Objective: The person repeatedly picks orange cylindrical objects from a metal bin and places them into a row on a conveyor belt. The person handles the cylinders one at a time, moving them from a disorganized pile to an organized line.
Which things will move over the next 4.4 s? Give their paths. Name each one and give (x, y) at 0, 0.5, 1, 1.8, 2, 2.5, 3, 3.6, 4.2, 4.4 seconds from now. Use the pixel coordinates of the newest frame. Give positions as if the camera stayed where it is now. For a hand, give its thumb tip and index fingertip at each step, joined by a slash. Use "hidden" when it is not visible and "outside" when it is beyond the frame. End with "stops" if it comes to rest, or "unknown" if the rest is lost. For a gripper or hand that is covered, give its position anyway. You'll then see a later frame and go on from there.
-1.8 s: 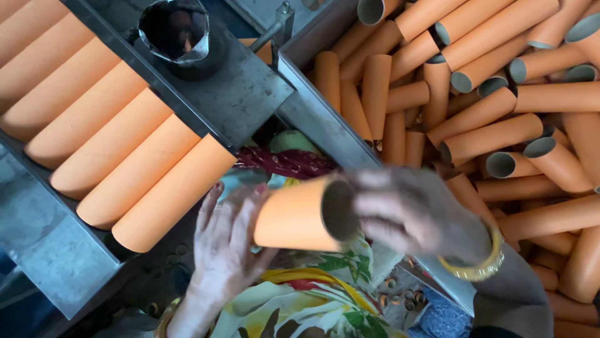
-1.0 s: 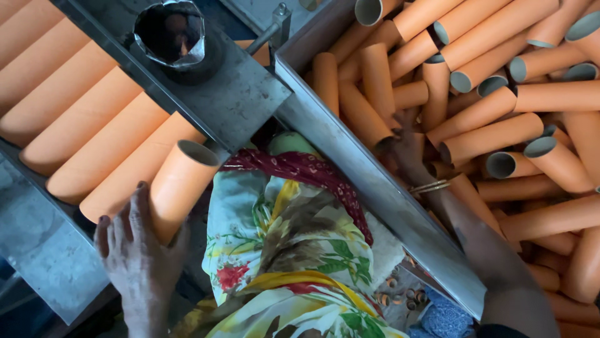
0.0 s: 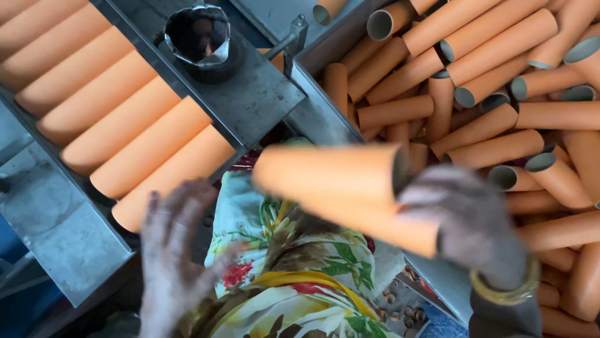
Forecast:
orange cardboard tube: (328, 172) (207, 216) (183, 195) (147, 119) stops
orange cardboard tube: (370, 221) (329, 217) (317, 221) (194, 186) (188, 187) (171, 190) (171, 146) stops
orange cardboard tube: hidden hidden hidden hidden hidden (417, 86) (281, 209) (233, 163) (215, 155) (207, 153)
orange cardboard tube: hidden hidden hidden hidden hidden hidden hidden (453, 185) (471, 164) (498, 137)
left hand: (243, 243)/(208, 190) (236, 227)/(212, 178) (233, 210)/(203, 169) (208, 211)/(177, 171) (209, 205)/(177, 173) (223, 201)/(197, 167) (284, 251)/(282, 202) (222, 201)/(191, 162) (200, 189)/(174, 159) (205, 192)/(174, 157)
right hand: (405, 221)/(404, 208) (377, 216)/(357, 211) (370, 221)/(344, 213) (353, 124)/(349, 97) (353, 128)/(352, 106) (442, 91)/(458, 60) (347, 251)/(348, 197) (473, 206)/(488, 181) (477, 178)/(507, 159) (505, 173)/(558, 151)

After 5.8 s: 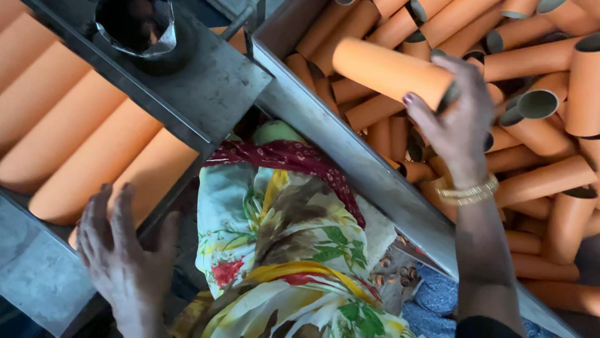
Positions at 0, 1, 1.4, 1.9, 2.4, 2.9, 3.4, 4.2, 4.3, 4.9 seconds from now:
orange cardboard tube: (141, 186) (110, 170) (110, 170) (110, 170) (110, 170) (110, 170) (110, 170) hidden hidden hidden
orange cardboard tube: (394, 75) (165, 182) (159, 178) (121, 178) (121, 178) (121, 178) (121, 178) (121, 178) (121, 178) hidden
orange cardboard tube: (377, 110) (384, 102) (401, 84) (291, 230) (160, 191) (150, 173) (144, 163) stops
orange cardboard tube: hidden hidden hidden (463, 112) (463, 108) (456, 99) (310, 233) (163, 180) (154, 179) (84, 148)
left hand: (176, 213)/(129, 188) (176, 210)/(131, 183) (175, 202)/(124, 174) (283, 253)/(252, 206) (183, 214)/(130, 182) (164, 201)/(121, 165) (290, 265)/(277, 226) (165, 215)/(129, 190) (160, 216)/(120, 191) (222, 223)/(196, 190)
right hand: (410, 100)/(439, 67) (411, 96)/(425, 76) (415, 76)/(417, 64) (334, 245)/(327, 249) (397, 132)/(414, 116) (469, 96)/(467, 80) (391, 233)/(369, 230) (448, 163)/(450, 147) (445, 167)/(448, 155) (533, 154)/(516, 140)

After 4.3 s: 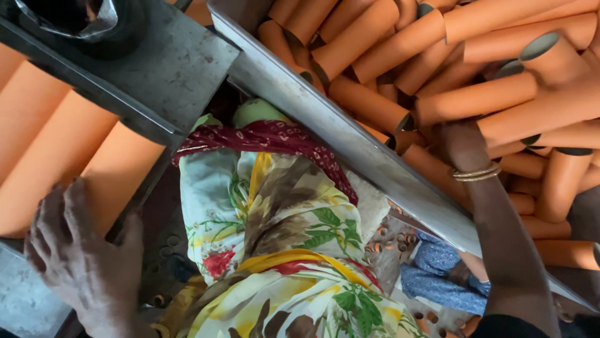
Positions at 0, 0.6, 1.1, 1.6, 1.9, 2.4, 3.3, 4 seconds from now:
orange cardboard tube: (117, 178) (24, 151) (24, 151) (24, 151) (24, 151) (24, 151) (24, 151) hidden
orange cardboard tube: hidden (466, 115) (273, 189) (89, 167) (70, 180) stops
orange cardboard tube: hidden hidden hidden hidden hidden hidden (300, 217) (85, 159)
left hand: (132, 217)/(80, 195) (198, 219)/(162, 189) (230, 226)/(224, 180) (101, 219)/(47, 196) (156, 203)/(103, 173) (209, 203)/(176, 166) (279, 232)/(280, 195) (86, 212)/(36, 178)
right hand: (434, 137)/(436, 124) (525, 119)/(507, 104) (373, 126)/(362, 110) (379, 125)/(385, 95) (419, 67)/(416, 55) (341, 117)/(333, 94) (376, 252)/(357, 192) (371, 151)/(364, 126)

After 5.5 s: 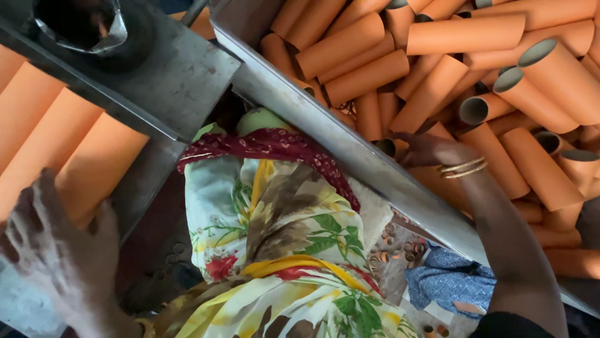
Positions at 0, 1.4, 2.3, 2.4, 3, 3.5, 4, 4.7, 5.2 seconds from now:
orange cardboard tube: (98, 169) (27, 157) hidden hidden hidden hidden hidden hidden hidden
orange cardboard tube: hidden (87, 175) (28, 165) (28, 165) (28, 165) (28, 165) hidden hidden hidden
orange cardboard tube: (428, 96) (428, 96) (295, 220) (280, 194) (91, 165) outside stops
orange cardboard tube: (466, 35) (466, 35) (466, 35) (466, 35) (456, 32) (277, 210) (85, 179) (23, 172) outside
orange cardboard tube: hidden hidden (366, 79) (366, 79) (366, 79) (366, 79) (366, 77) (335, 65) (351, 104)
orange cardboard tube: hidden hidden hidden hidden hidden hidden hidden (351, 99) (339, 154)
left hand: (97, 221)/(49, 194) (102, 213)/(48, 189) (278, 233)/(240, 185) (265, 219)/(227, 172) (99, 203)/(46, 177) (250, 230)/(197, 189) (108, 214)/(42, 197) (106, 215)/(35, 200) (234, 231)/(183, 202)
right hand: (400, 169)/(391, 133) (440, 64)/(462, 30) (345, 251)/(351, 238) (338, 207)/(331, 196) (485, 44)/(493, 34) (352, 243)/(346, 247) (394, 73)/(408, 37) (375, 73)/(385, 62) (431, 140)/(444, 137)

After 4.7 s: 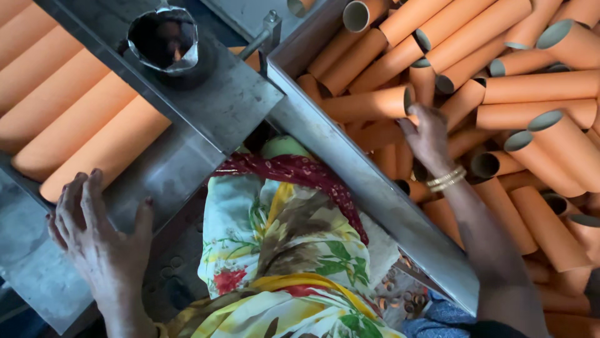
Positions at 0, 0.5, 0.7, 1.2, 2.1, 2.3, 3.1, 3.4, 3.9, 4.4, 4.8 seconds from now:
orange cardboard tube: (366, 105) (389, 137) (292, 223) (126, 166) (110, 132) (110, 132) (110, 132) (110, 132) hidden hidden hidden
orange cardboard tube: (377, 136) (376, 176) (336, 192) (318, 200) (145, 171) (145, 171) (60, 125) stops
orange cardboard tube: hidden hidden hidden hidden hidden hidden (375, 126) (269, 191) (133, 162) (131, 161) (121, 162)
orange cardboard tube: hidden hidden hidden hidden (545, 163) (545, 163) (545, 163) (545, 163) (527, 132) (510, 101) (496, 77)
orange cardboard tube: hidden hidden hidden hidden (568, 146) (568, 146) (568, 146) (568, 146) (585, 156) (592, 174) (474, 111)
left hand: (147, 203)/(98, 178) (264, 234)/(234, 198) (258, 239)/(244, 190) (164, 204)/(117, 168) (146, 204)/(105, 167) (147, 201)/(102, 171) (249, 226)/(206, 180) (244, 223)/(232, 174) (132, 201)/(94, 173) (132, 199)/(97, 177) (136, 194)/(91, 174)
right hand: (399, 118)/(409, 110) (453, 179)/(464, 178) (332, 232)/(338, 228) (349, 214)/(334, 212) (348, 123)/(335, 111) (347, 132)/(342, 115) (437, 160)/(446, 162) (359, 168)/(363, 160) (512, 126)/(524, 111) (541, 136)/(553, 116) (500, 117)/(511, 104)

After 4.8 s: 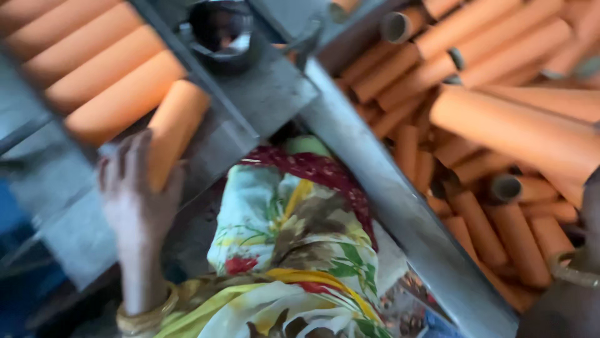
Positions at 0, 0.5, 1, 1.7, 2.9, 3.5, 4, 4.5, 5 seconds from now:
orange cardboard tube: (175, 131) (131, 135) (131, 135) hidden hidden hidden hidden hidden hidden
orange cardboard tube: (544, 103) (191, 129) (163, 138) (167, 97) hidden hidden hidden hidden hidden
orange cardboard tube: (516, 133) (140, 205) (166, 177) (211, 123) (211, 80) (211, 80) (211, 80) hidden hidden
orange cardboard tube: hidden hidden hidden hidden (211, 135) (195, 126) (188, 121) (217, 107) hidden
orange cardboard tube: hidden hidden hidden hidden hidden hidden (511, 188) (323, 219) (197, 121)
orange cardboard tube: hidden hidden hidden hidden hidden hidden (514, 153) (360, 186) (392, 194)
left hand: (181, 163)/(148, 138) (205, 214)/(148, 160) (211, 190)/(169, 141) (189, 169)/(161, 137) (198, 170)/(179, 125) (175, 168)/(159, 137) (180, 166)/(160, 134) (306, 229)/(312, 173) (201, 167)/(184, 120)
right hand: (540, 143)/(554, 132) (259, 124)/(258, 128) (234, 126)/(222, 129) (499, 170)/(508, 160) (507, 201)/(516, 186) (464, 186)/(470, 185) (556, 178)/(558, 175) (368, 226)/(366, 230) (401, 215)/(396, 208)

